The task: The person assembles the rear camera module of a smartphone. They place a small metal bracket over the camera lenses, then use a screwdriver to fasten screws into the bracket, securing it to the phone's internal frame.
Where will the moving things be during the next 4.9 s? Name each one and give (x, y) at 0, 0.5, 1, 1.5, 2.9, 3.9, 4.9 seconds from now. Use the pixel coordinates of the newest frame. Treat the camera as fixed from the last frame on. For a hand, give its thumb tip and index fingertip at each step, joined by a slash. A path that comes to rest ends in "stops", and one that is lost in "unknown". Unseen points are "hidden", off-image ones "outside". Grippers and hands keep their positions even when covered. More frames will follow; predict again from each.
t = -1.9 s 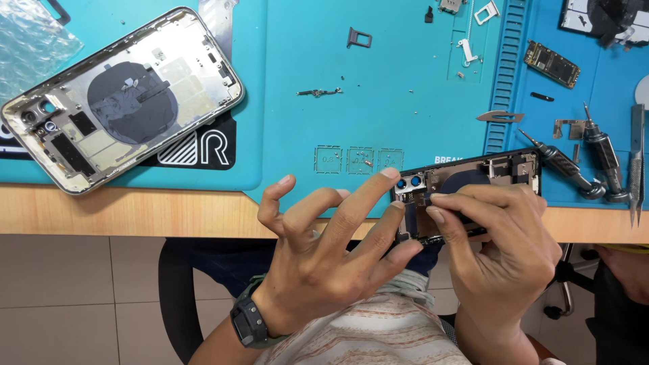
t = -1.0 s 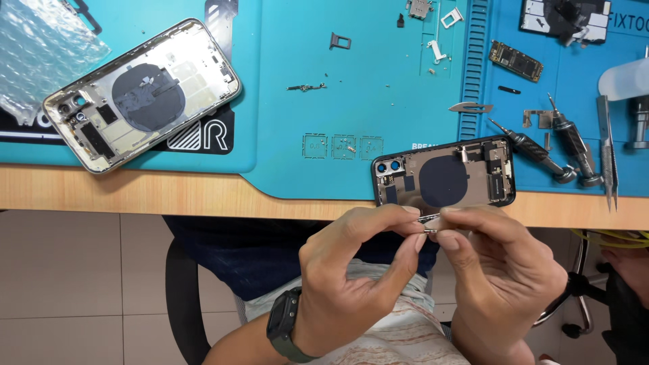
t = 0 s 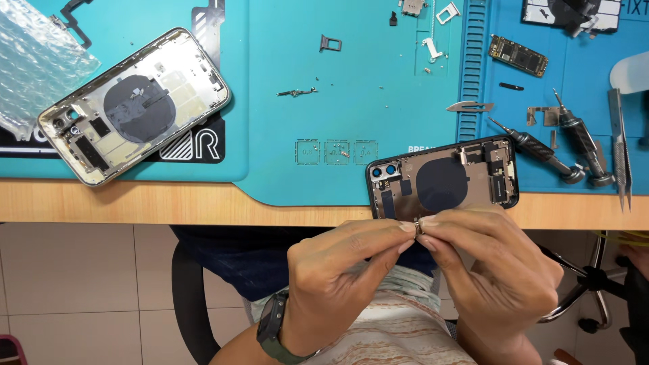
small metal bracket: (418, 227) (399, 207) (396, 211) (408, 217) (383, 181) (385, 182) hidden
left hand: (404, 240)/(408, 232) (378, 211)/(385, 205) (385, 226)/(387, 218) (389, 241)/(395, 221) (391, 213)/(375, 196) (393, 208)/(373, 191) (392, 221)/(371, 193)
right hand: (422, 225)/(430, 225) (405, 215)/(409, 211) (401, 217)/(425, 209) (411, 230)/(422, 222) (400, 158)/(401, 172) (402, 153)/(401, 166) (388, 171)/(396, 176)

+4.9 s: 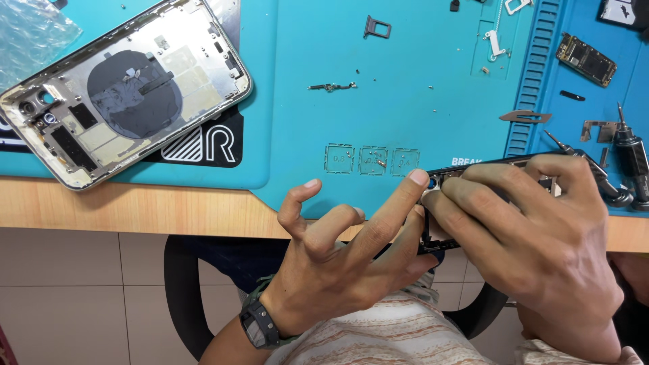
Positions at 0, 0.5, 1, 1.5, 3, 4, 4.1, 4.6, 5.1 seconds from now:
left hand: (442, 257)/(414, 217) (442, 265)/(420, 206) (447, 261)/(424, 206) (452, 261)/(429, 201) (457, 262)/(418, 213) (451, 263)/(415, 219) (451, 264)/(419, 219) (449, 266)/(416, 214) (446, 266)/(422, 210)
right hand: (434, 191)/(439, 196) (439, 211)/(436, 211) (433, 211)/(430, 206) (438, 209)/(432, 206) (437, 215)/(430, 202) (440, 217)/(435, 199) (441, 217)/(438, 196) (437, 193)/(426, 195) (432, 210)/(425, 202)

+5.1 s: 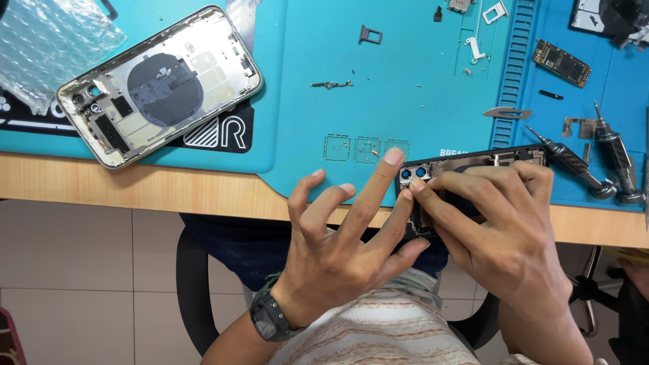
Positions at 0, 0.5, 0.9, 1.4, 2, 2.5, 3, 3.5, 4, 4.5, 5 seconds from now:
gray precision screwdriver: (615, 153) (615, 153) (615, 153) (615, 153) (615, 153) (615, 153) (615, 153) (615, 153) (615, 153) (615, 153) outside
left hand: (430, 239)/(409, 193) (433, 240)/(409, 191) (429, 236)/(402, 195) (293, 58)/(367, 13) (433, 246)/(410, 200) (438, 236)/(409, 191) (438, 233)/(409, 193) (439, 233)/(412, 191) (447, 235)/(421, 186) (448, 222)/(397, 230) (461, 234)/(404, 208)
right hand: (421, 196)/(414, 188) (423, 198)/(420, 194) (419, 210)/(420, 192) (420, 216)/(417, 190) (420, 222)/(422, 188) (424, 223)/(420, 192) (427, 205)/(420, 189) (432, 202)/(420, 186) (427, 212)/(425, 196) (640, 172)/outside (639, 187)/outside

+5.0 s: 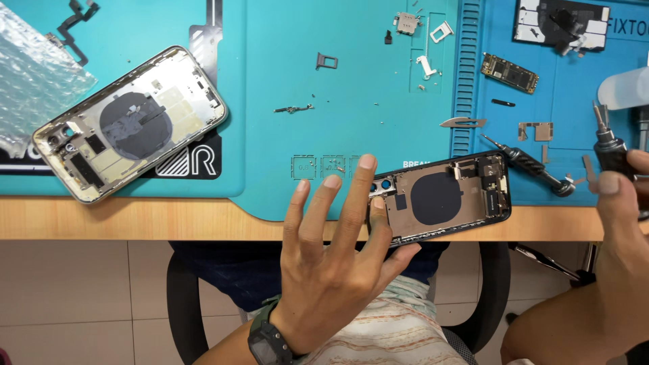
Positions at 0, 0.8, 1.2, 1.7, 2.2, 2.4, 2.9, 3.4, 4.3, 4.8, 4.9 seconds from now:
dark precision screwdriver: (529, 165) (529, 165) (529, 165) (536, 167) (574, 160) (543, 133) (375, 68) (349, 66) stops
gray precision screwdriver: (612, 152) (543, 76) (599, 138) (554, 126) stops
left hand: (428, 239)/(375, 217) (430, 243)/(381, 226) (422, 244)/(379, 229) (429, 244)/(372, 247) (432, 248)/(386, 218) (430, 247)/(384, 222) (430, 249)/(383, 221) stops
right hand: (601, 180)/(626, 155) (547, 93)/(568, 52) (592, 138)/(623, 139) (522, 176)/(548, 159) (541, 150)/(561, 139) (519, 130)/(538, 121) (380, 86)/(409, 46) (363, 89)/(388, 51) stops

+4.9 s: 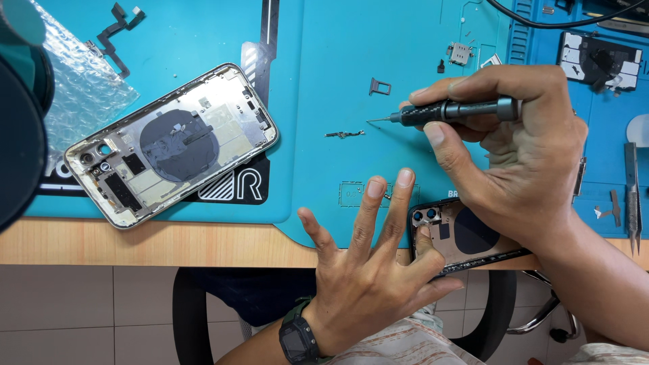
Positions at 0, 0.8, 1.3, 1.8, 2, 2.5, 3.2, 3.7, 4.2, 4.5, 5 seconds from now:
dark precision screwdriver: (448, 113) (548, 189) (517, 216) (508, 211) (508, 209) (507, 209) (475, 253) (447, 237) (463, 229) hidden hidden
left hand: (477, 286)/(422, 249) (470, 281)/(427, 242) (474, 268)/(425, 237) (471, 270)/(425, 231) (472, 269)/(430, 222) (469, 267)/(424, 232) (470, 271)/(424, 236) (473, 272)/(426, 243) (472, 266)/(426, 238) (479, 267)/(428, 249) (481, 281)/(428, 241)
right hand: (433, 121)/(468, 85) (555, 191)/(607, 130) (519, 216)/(565, 178) (504, 208)/(550, 169) (504, 207)/(548, 169) (501, 205)/(547, 170) (464, 271)/(497, 244) (480, 304)/(461, 247) (469, 259)/(429, 236) (471, 259)/(433, 228) (443, 256)/(462, 233)

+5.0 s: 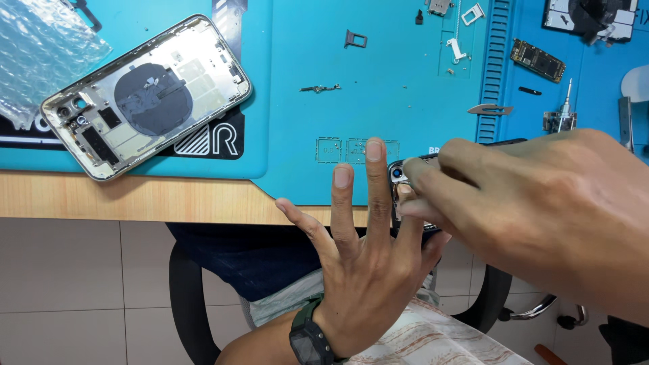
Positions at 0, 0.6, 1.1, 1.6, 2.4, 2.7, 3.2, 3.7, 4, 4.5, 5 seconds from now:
dark precision screwdriver: hidden hidden hidden (576, 226) (563, 220) (562, 213) (514, 214) (488, 207) (487, 206) hidden hidden
left hand: (458, 226)/(410, 195) (463, 228)/(416, 180) (462, 222)/(412, 182) (445, 234)/(418, 198) (446, 229)/(426, 197) (438, 236)/(416, 195) (444, 226)/(416, 187) (445, 226)/(414, 182) (442, 217)/(411, 183) (442, 217)/(411, 176) (445, 222)/(411, 183)
right hand: (426, 211)/(445, 187) (470, 217)/(413, 182) (458, 224)/(397, 184) (556, 238)/(624, 209) (544, 218)/(594, 212) (547, 208)/(608, 208) (498, 224)/(578, 210) (459, 209)/(505, 192) (456, 207)/(503, 190) (438, 210)/(426, 175) (468, 208)/(448, 222)

